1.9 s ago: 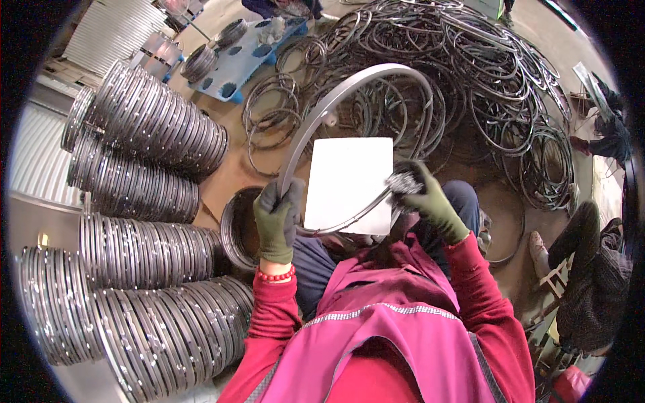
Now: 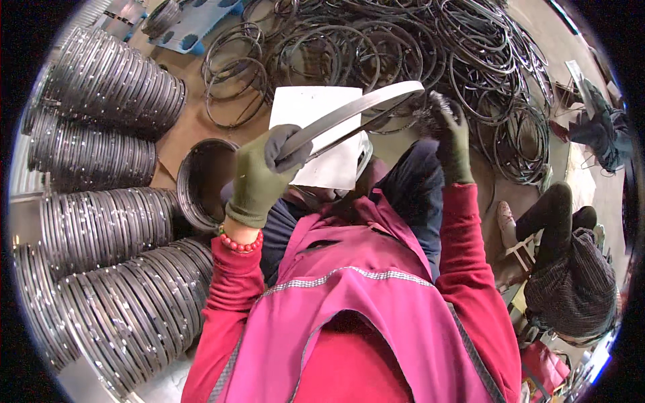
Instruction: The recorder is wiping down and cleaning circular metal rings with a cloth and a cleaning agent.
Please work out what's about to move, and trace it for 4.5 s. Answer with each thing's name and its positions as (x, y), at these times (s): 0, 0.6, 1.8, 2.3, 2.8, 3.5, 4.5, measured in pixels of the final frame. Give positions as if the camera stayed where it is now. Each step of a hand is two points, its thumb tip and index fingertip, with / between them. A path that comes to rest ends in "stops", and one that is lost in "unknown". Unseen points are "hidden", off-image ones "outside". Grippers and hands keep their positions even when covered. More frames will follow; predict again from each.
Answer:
large metal ring: (348, 123) (355, 120) (364, 120) (355, 120) (333, 129) (317, 125) (321, 121)
steel wool scrubber: (431, 117) (384, 66) (307, 115) (297, 114) (321, 85) (419, 98) (411, 56)
left hand: (305, 151)/(297, 135) (329, 139)/(322, 127) (314, 143)/(306, 131) (306, 140)/(298, 124) (271, 149)/(263, 132) (231, 146)/(226, 133) (271, 118)/(263, 96)
right hand: (439, 106)/(442, 97) (376, 80)/(387, 48) (319, 130)/(316, 80) (313, 127)/(306, 82) (324, 109)/(332, 61) (415, 92)/(419, 77) (440, 52)/(428, 34)

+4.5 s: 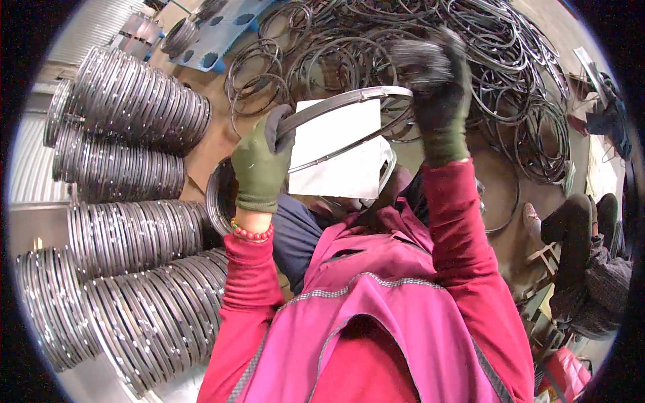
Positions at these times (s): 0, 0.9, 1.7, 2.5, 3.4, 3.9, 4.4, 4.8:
large metal ring: (341, 131) (299, 125) (290, 131) (304, 115) (320, 98) (324, 87) (339, 95) (340, 119)
steel wool scrubber: (419, 62) (463, 128) (473, 141) (496, 161) (472, 191) hidden hidden hidden
multicolored cloth rag: (479, 195) (479, 195) (479, 195) (479, 195) (479, 195) (454, 173) (484, 218) (501, 178)
left hand: (293, 131)/(284, 110) (235, 134)/(227, 125) (190, 167)/(190, 151) (237, 132)/(232, 130) (265, 92)/(257, 86) (277, 81)/(269, 76) (291, 106)/(281, 96) (322, 123)/(310, 118)
right hand: (446, 55)/(433, 39) (480, 121)/(472, 114) (478, 141)/(481, 122) (506, 156)/(498, 148) (471, 230)/(474, 230) (465, 202)/(475, 194) (472, 232)/(467, 229) (509, 179)/(508, 169)

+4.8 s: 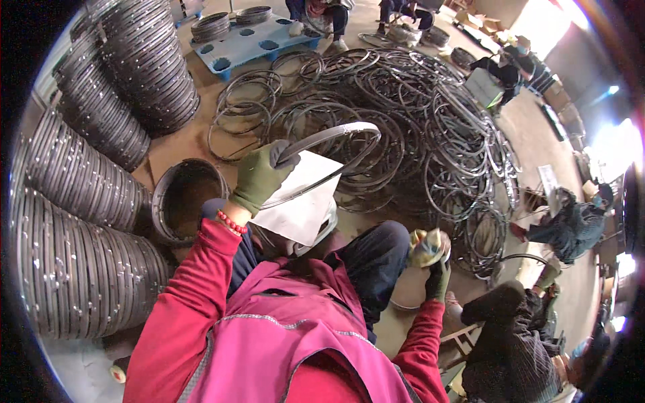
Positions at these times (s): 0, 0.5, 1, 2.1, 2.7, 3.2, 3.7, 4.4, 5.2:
large metal ring: (312, 163) (293, 170) (286, 180) (306, 195) (311, 192) (293, 181) (304, 169) (309, 170) (312, 168)
multicolored cloth rag: (427, 248) (393, 174) (406, 156) (423, 168) (429, 179) (386, 160) (335, 153) (352, 169) (357, 157)
left hand: (298, 160)/(290, 152) (262, 184)/(261, 175) (250, 191)/(254, 183) (216, 205)/(222, 202) (198, 181)/(201, 182) (207, 186)/(210, 179) (292, 154)/(295, 110) (270, 144)/(277, 135) (274, 140)/(281, 129)
right hand: (434, 260)/(436, 252) (407, 192)/(420, 178) (439, 172)/(446, 156) (471, 144)/(438, 127) (469, 157)/(441, 138) (372, 164)/(381, 138) (337, 157)/(346, 140) (352, 171)/(357, 150) (352, 163)/(357, 140)

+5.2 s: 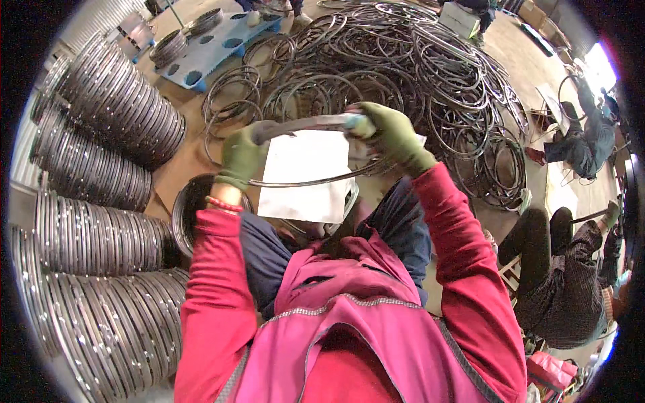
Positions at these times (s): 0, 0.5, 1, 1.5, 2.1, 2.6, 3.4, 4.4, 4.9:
large metal ring: (317, 151) (307, 155) (299, 147) (299, 146) (312, 148) (313, 155) (299, 156) stops
multicolored cloth rag: (359, 127) (320, 133) (363, 128) (366, 137) (374, 130) (351, 134) (403, 109) (338, 138) (353, 152)
left hand: (270, 137)/(274, 124) (260, 144)/(263, 132) (241, 141)/(242, 131) (237, 142)/(238, 133) (273, 152)/(264, 103) (271, 145)/(276, 127) (243, 154)/(240, 143) (239, 161)/(236, 145) (245, 145)/(245, 127)
right hand: (356, 133)/(353, 109) (323, 131)/(325, 118) (357, 129)/(364, 111) (359, 134)/(363, 115) (373, 131)/(374, 108) (352, 142)/(354, 111) (436, 92)/(424, 80) (339, 130)/(338, 100) (351, 146)/(353, 124)

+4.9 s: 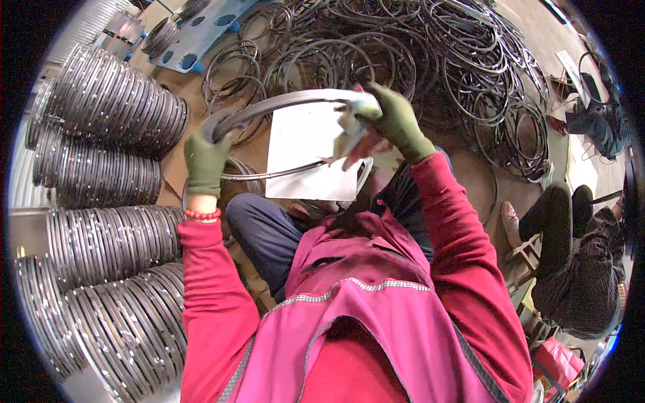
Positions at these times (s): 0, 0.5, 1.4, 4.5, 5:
large metal ring: (294, 133) (293, 137) (303, 136) (292, 139) (321, 124)
multicolored cloth rag: (359, 123) (345, 122) (423, 59) (370, 127) (386, 98)
left hand: (236, 130)/(233, 110) (241, 129)/(241, 109) (244, 130)/(240, 110) (215, 145)/(214, 123) (276, 128)/(261, 75)
right hand: (356, 116)/(357, 91) (351, 116)/(347, 86) (432, 62)/(424, 48) (373, 96)/(354, 100) (376, 122)/(378, 69)

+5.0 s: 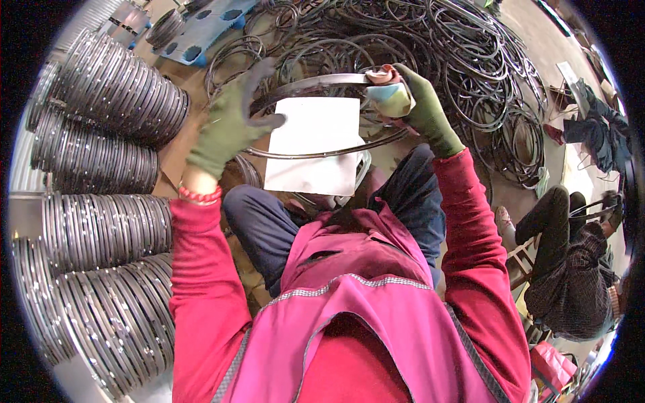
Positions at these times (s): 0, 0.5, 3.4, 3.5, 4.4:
large metal ring: (324, 116) (315, 128) (283, 115) (288, 110) (317, 121)
multicolored cloth rag: (389, 94) (369, 101) (370, 79) (381, 74) (428, 68)
left hand: (281, 115)/(270, 63) (256, 116)/(261, 92) (207, 122)/(205, 104) (214, 120)/(210, 98) (274, 105)/(269, 88)
right hand: (379, 116)/(382, 66) (362, 120)/(363, 78) (370, 92)/(368, 87) (375, 90)/(374, 81) (435, 97)/(434, 59)

